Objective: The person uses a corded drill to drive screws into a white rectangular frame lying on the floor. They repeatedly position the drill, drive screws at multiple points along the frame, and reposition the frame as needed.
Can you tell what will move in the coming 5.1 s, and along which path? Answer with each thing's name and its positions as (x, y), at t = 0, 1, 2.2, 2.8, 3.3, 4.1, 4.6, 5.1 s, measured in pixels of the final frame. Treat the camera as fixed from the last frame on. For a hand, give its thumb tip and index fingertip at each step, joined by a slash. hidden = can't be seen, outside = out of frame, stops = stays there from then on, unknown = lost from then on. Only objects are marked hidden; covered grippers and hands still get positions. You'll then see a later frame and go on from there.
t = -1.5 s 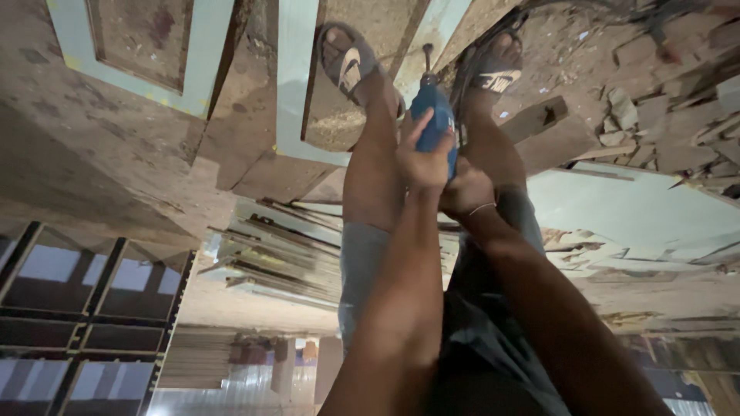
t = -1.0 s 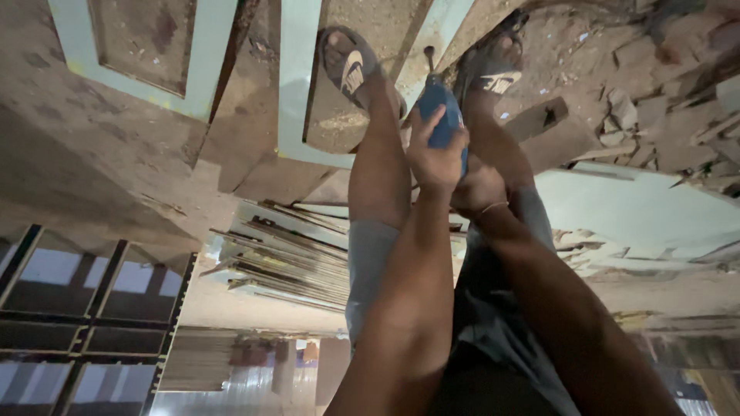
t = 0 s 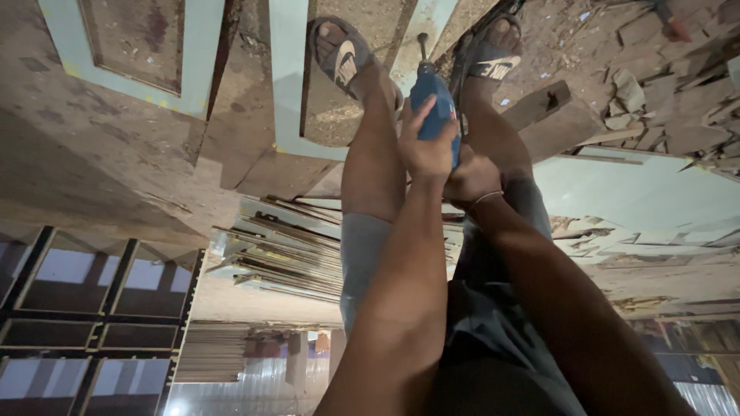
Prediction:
blue corded drill: (432, 106) (425, 121) (424, 104) (429, 108) (437, 142) (474, 196) (540, 164) (499, 152)
white frame with rounded cutout: (431, 18) (431, 18) (431, 18) (431, 18) (431, 18) (431, 18) (441, 3) outside
left hand: (454, 123)/(436, 97) (435, 130)/(419, 105) (404, 72)/(422, 41) (399, 81)/(437, 73) (401, 93)/(425, 93) (463, 131)/(469, 143) (436, 68)/(405, 53) (431, 45)/(407, 29)
right hand: (433, 178)/(449, 160) (431, 176)/(446, 158) (456, 159)/(448, 112) (455, 147)/(450, 90) (465, 192)/(460, 144) (500, 241)/(504, 192) (542, 224)/(576, 181) (499, 205)/(532, 158)

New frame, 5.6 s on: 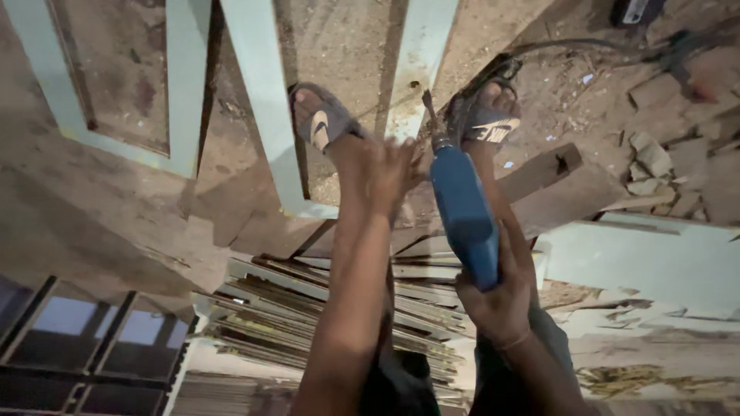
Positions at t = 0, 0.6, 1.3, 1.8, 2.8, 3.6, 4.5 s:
blue corded drill: (462, 208) (524, 217) (485, 210) (422, 192) (399, 170) (385, 168) (390, 161)
white frame with rounded cutout: (424, 46) (401, 51) (395, 54) stops
left hand: (410, 144)/(403, 141) (406, 121)/(362, 87) (438, 132)/(437, 147) (390, 135)/(428, 145) (421, 187)/(392, 158) (409, 184)/(384, 156) (421, 177)/(399, 150)
right hand: (468, 277)/(497, 224) (504, 270)/(530, 235) (481, 272)/(514, 221) (431, 255)/(455, 204) (407, 243)/(437, 179) (389, 246)/(424, 176) (388, 236)/(421, 172)

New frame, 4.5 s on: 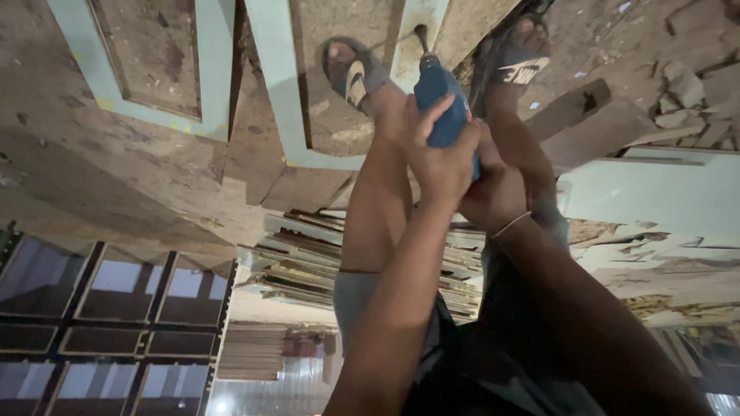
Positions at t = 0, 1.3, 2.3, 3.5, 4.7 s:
blue corded drill: (442, 110) (440, 112) (444, 109) (437, 131) (449, 181)
left hand: (473, 123)/(452, 99) (464, 128)/(446, 100) (464, 125)/(448, 95) (405, 150)/(414, 114) (433, 159)/(452, 134)
right hand: (439, 179)/(472, 118) (433, 179)/(478, 112) (443, 181)/(476, 113) (471, 172)/(445, 131) (497, 239)/(446, 181)

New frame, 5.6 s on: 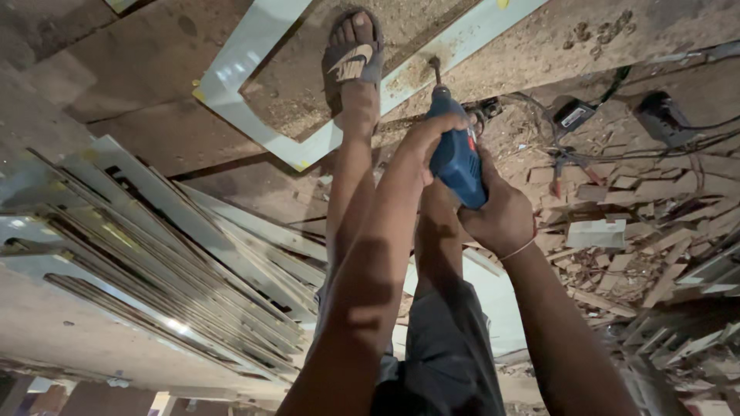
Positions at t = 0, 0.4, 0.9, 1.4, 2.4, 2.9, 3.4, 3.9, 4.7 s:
blue corded drill: (457, 153) (457, 150) (452, 132) (446, 120) (443, 137) (458, 229) (427, 217) (420, 197) (383, 196)
white frame with rounded cutout: (467, 37) (467, 37) (467, 37) (467, 37) (467, 37) (456, 46) (424, 53) (46, 244) (139, 322)
left hand: (464, 122)/(472, 121) (458, 114)/(461, 114) (481, 128)/(467, 141) (463, 107)/(447, 131) (438, 104)/(442, 117) (398, 122)/(359, 96) (345, 150)/(326, 91) (38, 404)/(86, 385) (211, 382)/(189, 384)
right hand: (467, 207)/(487, 143) (468, 208)/(487, 144) (461, 198)/(486, 141) (445, 182)/(477, 129) (444, 182)/(464, 117) (443, 277)/(467, 250) (411, 259)/(419, 250) (418, 237)/(434, 241) (387, 228)/(394, 208)

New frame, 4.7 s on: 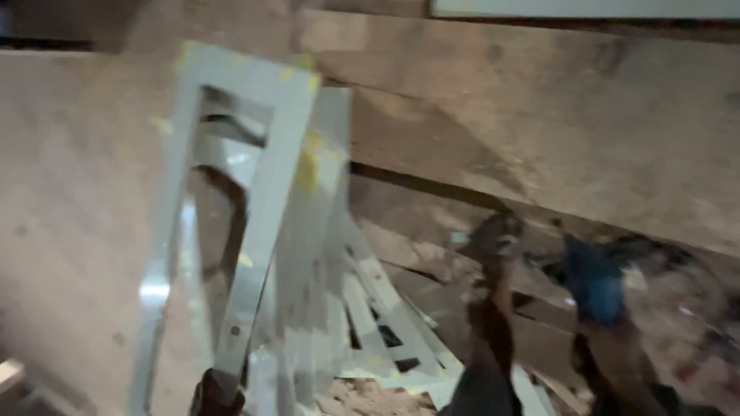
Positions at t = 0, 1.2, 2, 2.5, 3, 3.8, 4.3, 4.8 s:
blue corded drill: (593, 281) (610, 309) (620, 289) (654, 303) (676, 302) (733, 317) (723, 293) (726, 293)
white rectangular frame: (601, 7) outside outside outside outside outside stops
left hand: (275, 381)/(245, 370) (688, 13)/outside (696, 208)/(709, 177) (719, 232)/outside (713, 217)/(739, 185) (736, 235)/(714, 225) outside/(716, 261) (736, 243)/(712, 268)
right hand: (583, 315)/(598, 298) (607, 347)/(634, 323) (602, 323)/(617, 305) (647, 328)/(658, 317) (663, 335)/(672, 323) (725, 350)/(729, 345) (723, 332)/(729, 326) (729, 330)/outside

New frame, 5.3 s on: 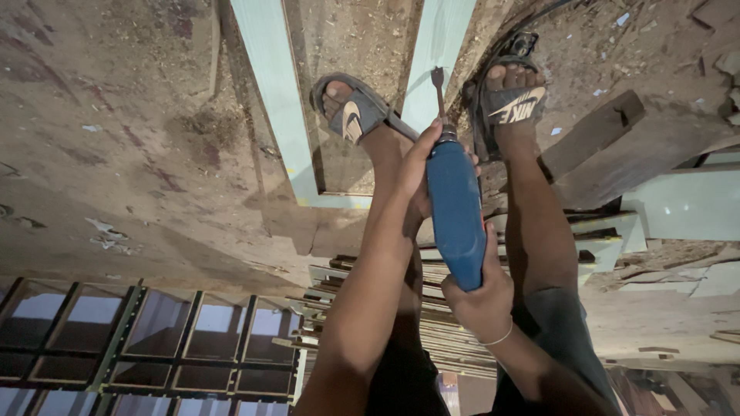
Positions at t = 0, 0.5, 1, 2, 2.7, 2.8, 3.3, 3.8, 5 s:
blue corded drill: (454, 208) (455, 210) (465, 196) (466, 189) (474, 177) stops
left hand: (437, 124)/(461, 146) (436, 125)/(458, 140) (510, 227)/(470, 190) (491, 194)/(485, 174) (494, 190)/(490, 168) (493, 193)/(490, 172) (486, 196)/(482, 174) (488, 197)/(485, 175) (491, 191)/(490, 169)
right hand: (454, 277)/(493, 222) (454, 276)/(493, 221) (456, 272)/(496, 212) (460, 260)/(512, 193) (467, 257)/(513, 188) (465, 263)/(509, 191) (461, 266)/(511, 192) (461, 264)/(508, 194) (457, 270)/(515, 190)

